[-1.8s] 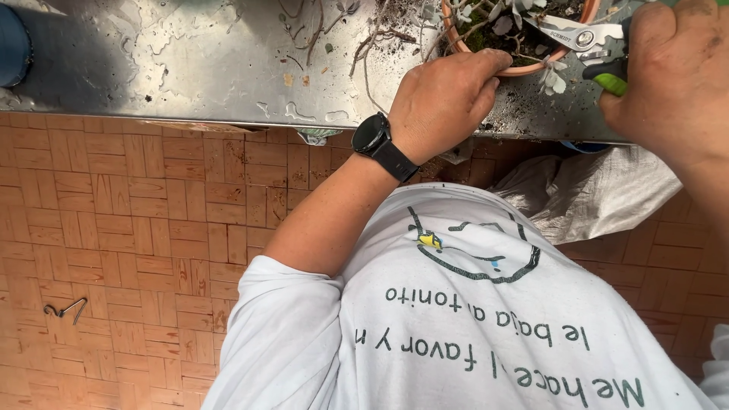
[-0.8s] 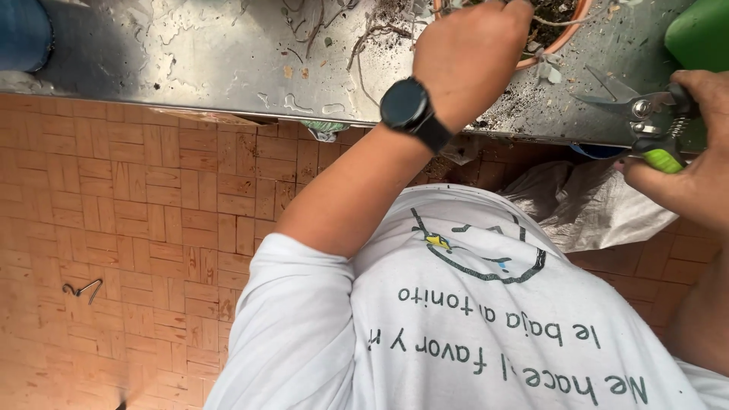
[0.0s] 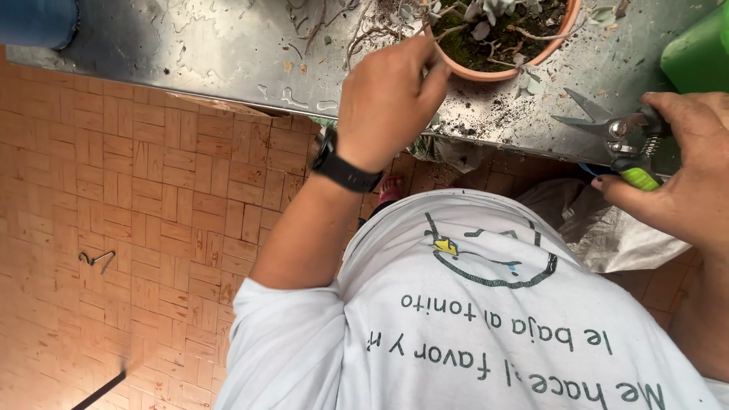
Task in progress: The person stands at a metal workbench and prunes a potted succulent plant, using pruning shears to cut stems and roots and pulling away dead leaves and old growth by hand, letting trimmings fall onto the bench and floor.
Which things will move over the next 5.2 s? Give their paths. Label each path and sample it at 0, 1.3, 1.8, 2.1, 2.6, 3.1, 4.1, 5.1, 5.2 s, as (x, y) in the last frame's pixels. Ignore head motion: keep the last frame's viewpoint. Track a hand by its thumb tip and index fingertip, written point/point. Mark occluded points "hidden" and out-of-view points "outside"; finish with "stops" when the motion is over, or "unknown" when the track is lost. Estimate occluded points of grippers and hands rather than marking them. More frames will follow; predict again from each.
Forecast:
pruning shears with green and black handles: (617, 129) (610, 124) (615, 123) (605, 89) (592, 8) (576, 30) (668, 83) (639, 64) (621, 64)
long succulent stem with gray-green leaves: hidden hidden hidden hidden hidden hidden (481, 37) (507, 82) (502, 86)
left hand: (446, 63)/(437, 70) (490, 49)/(487, 47) (460, 24)/(464, 18) unknown
right hand: (608, 178)/(655, 106) (590, 178)/(639, 101) (591, 176)/(647, 99) (593, 150)/(644, 65) (645, 59)/(646, 11) (644, 53)/(641, 29) (627, 150)/(667, 74) (648, 110)/(678, 63) (652, 104)/(670, 46)

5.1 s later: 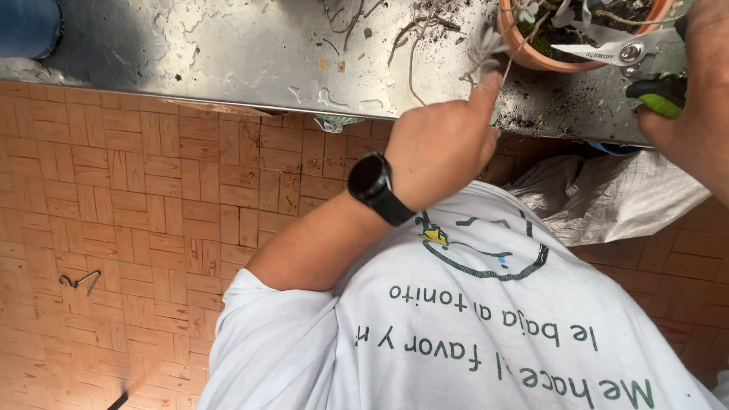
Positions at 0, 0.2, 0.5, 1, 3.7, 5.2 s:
pruning shears with green and black handles: (631, 52) (614, 53) (592, 36) (546, 18) (643, 110) (502, 44)
long succulent stem with gray-green leaves: (502, 75) (498, 81) (467, 64) hidden (347, 96) (347, 96)
left hand: (486, 131)/(490, 74) (487, 115)/(486, 81) (470, 65)/(470, 52) (467, 45)/(455, 44) (364, 2)/(359, 14) (368, 4)/(358, 16)
right hand: (640, 98)/(669, 50) (645, 92)/(662, 33) (636, 76)/(642, 16) (604, 36)/(605, 9) (630, 181)/(646, 170) (591, 48)/(565, 43)

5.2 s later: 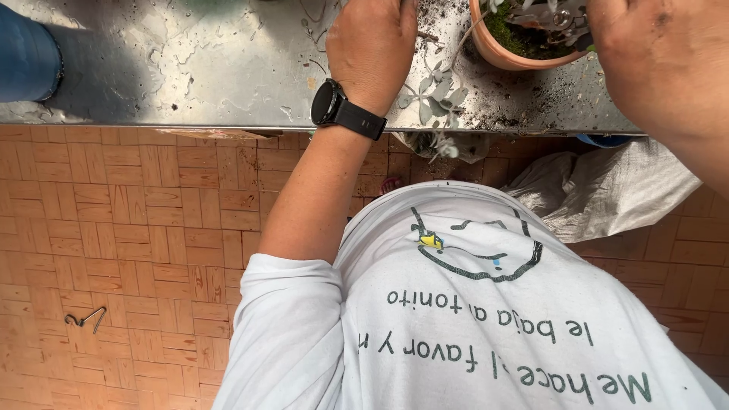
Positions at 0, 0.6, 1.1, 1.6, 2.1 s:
pruning shears with green and black handles: (563, 19) (608, 30) (636, 81) (650, 57) (654, 48)
long succulent stem with gray-green leaves: (451, 66) (451, 66) (505, 39) (514, 74) hidden
left hand: outside/(402, 8) (405, 7)/outside (505, 40)/(495, 32) (500, 39)/(510, 23) (459, 24)/outside
right hand: (667, 13)/(637, 10) (650, 65)/(647, 23) (627, 133)/(684, 54) (628, 120)/(697, 34) (615, 118)/(616, 97)

